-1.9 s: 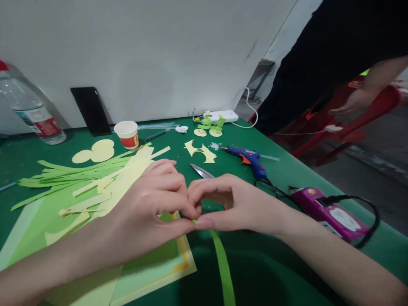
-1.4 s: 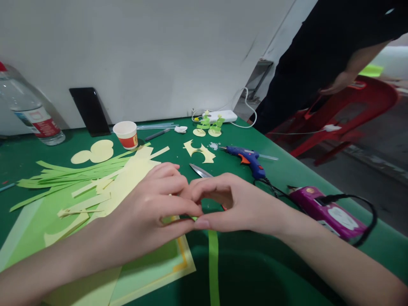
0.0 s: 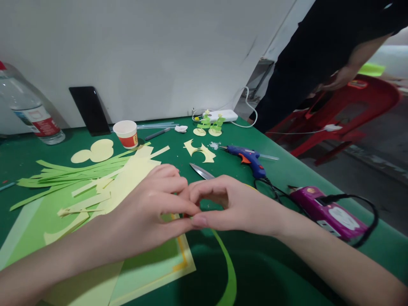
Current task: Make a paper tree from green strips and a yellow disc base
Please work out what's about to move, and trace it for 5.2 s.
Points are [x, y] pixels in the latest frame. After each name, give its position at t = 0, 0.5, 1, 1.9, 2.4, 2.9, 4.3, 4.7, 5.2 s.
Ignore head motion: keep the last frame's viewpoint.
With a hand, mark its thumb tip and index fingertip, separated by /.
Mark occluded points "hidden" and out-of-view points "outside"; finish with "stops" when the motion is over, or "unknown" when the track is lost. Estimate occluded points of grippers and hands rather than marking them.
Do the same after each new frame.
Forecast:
green paper strip: [229, 262] [216, 256] [222, 257] [229, 257] [231, 253] [247, 251] [233, 241] [233, 255] [227, 239]
left hand: [199, 215]/[193, 228] [188, 208]/[184, 220] [192, 213]/[201, 229] [195, 213]/[193, 221] [193, 211]/[181, 222] [197, 208]/[200, 222] [191, 207]/[191, 219] [204, 220]/[199, 224] [192, 208]/[188, 224]
right hand: [186, 227]/[192, 223] [191, 239]/[189, 222] [190, 228]/[196, 221] [188, 216]/[187, 216] [187, 228]/[189, 222] [190, 218]/[192, 213] [196, 236]/[189, 216] [193, 229]/[198, 222] [188, 231]/[193, 224]

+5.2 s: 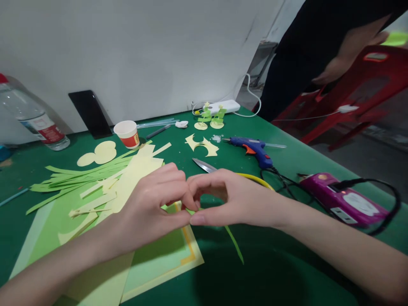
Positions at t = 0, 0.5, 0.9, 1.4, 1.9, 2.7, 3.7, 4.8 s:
green paper strip: [229, 231] [227, 230] [242, 235] [226, 227] [226, 224] [214, 213] [210, 214] [211, 218]
left hand: [193, 203]/[190, 218] [192, 204]/[187, 216] [199, 208]/[198, 214] [199, 204]/[186, 213] [198, 205]/[188, 214] [191, 196]/[188, 204] [194, 196]/[199, 195] [194, 200]/[191, 209]
right hand: [189, 225]/[195, 219] [188, 223]/[196, 216] [190, 221]/[196, 212] [185, 217]/[192, 212] [186, 215]/[194, 212] [183, 208]/[187, 207] [184, 200]/[189, 202] [186, 209]/[187, 207]

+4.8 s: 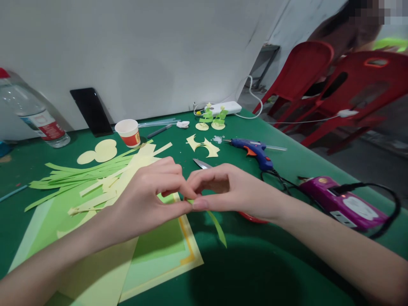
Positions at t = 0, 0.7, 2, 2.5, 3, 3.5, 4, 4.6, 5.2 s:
green paper strip: [214, 218] [216, 219] [199, 204] [199, 219] [214, 211] [194, 206] [199, 209] [203, 225] [189, 209]
left hand: [196, 200]/[193, 209] [194, 202]/[188, 210] [199, 208]/[209, 213] [202, 210]/[197, 222] [203, 208]/[209, 216] [193, 199]/[193, 210] [199, 203]/[208, 211] [209, 224]/[213, 231] [194, 201]/[187, 214]
right hand: [188, 209]/[189, 208] [194, 218]/[191, 208] [194, 214]/[198, 208] [196, 229]/[197, 217] [194, 207]/[199, 215] [194, 216]/[196, 210] [198, 226]/[193, 210] [198, 234]/[207, 228] [189, 230]/[193, 215]

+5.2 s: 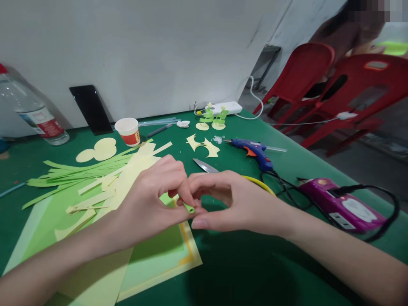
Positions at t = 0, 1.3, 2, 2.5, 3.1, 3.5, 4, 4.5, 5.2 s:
green paper strip: [189, 208] [202, 177] [194, 174] [197, 173] [197, 173] [192, 171] [194, 173] [194, 174] [192, 170]
left hand: [194, 200]/[187, 214] [200, 187]/[207, 171] [198, 185]/[202, 170] [196, 176]/[202, 184] [202, 184]/[195, 180] [200, 185]/[195, 183] [203, 188]/[198, 188] [203, 188]/[198, 190] [197, 183]/[191, 187]
right hand: [189, 230]/[193, 215] [209, 174]/[197, 173] [206, 175]/[198, 165] [201, 183]/[203, 174] [200, 180]/[199, 172] [210, 180]/[211, 193] [215, 178]/[214, 196] [216, 177]/[215, 196] [223, 175]/[225, 188]

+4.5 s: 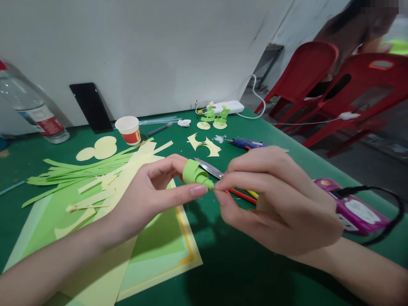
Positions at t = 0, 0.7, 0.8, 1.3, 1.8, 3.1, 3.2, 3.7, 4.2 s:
green paper strip: [196, 174] [195, 171] [195, 170] [198, 185] [191, 180] [185, 183] [184, 182] [184, 187] [184, 187]
left hand: [206, 189]/[201, 191] [200, 183]/[193, 188] [198, 183]/[191, 184] [211, 193]/[225, 192] [199, 190]/[210, 182] [193, 186]/[203, 184] [190, 187]/[202, 186] [196, 190]/[198, 186] [191, 186]/[198, 186]
right hand: [220, 177]/[219, 197] [227, 176]/[229, 190] [232, 175]/[235, 185] [215, 186]/[216, 202] [222, 176]/[226, 187] [208, 181]/[207, 187] [209, 180]/[206, 189] [211, 179]/[211, 187] [220, 163]/[221, 168]

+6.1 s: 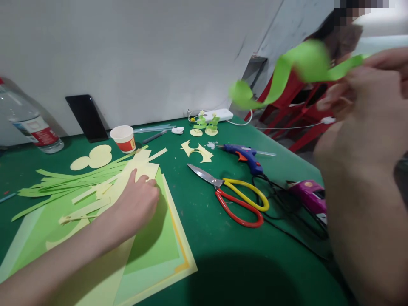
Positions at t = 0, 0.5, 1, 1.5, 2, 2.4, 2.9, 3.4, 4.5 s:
green paper strip: [293, 61] [208, 225] [187, 195] [173, 212] [185, 198] [190, 207] [198, 211] [186, 195] [191, 169]
left hand: [155, 194]/[154, 205] [173, 172]/[182, 163] [193, 200]/[191, 203] [191, 194]/[190, 204] [190, 205]/[193, 210] [187, 210]/[191, 217] [193, 198]/[198, 203] [196, 212]/[195, 224] [178, 180]/[194, 199]
right hand: [363, 76]/[362, 79] [220, 189]/[224, 195] [197, 182]/[198, 188] [182, 192]/[191, 196] [189, 179]/[203, 193] [205, 173]/[228, 189] [210, 159]/[229, 171] [195, 156]/[213, 171] [233, 122]/[252, 133]

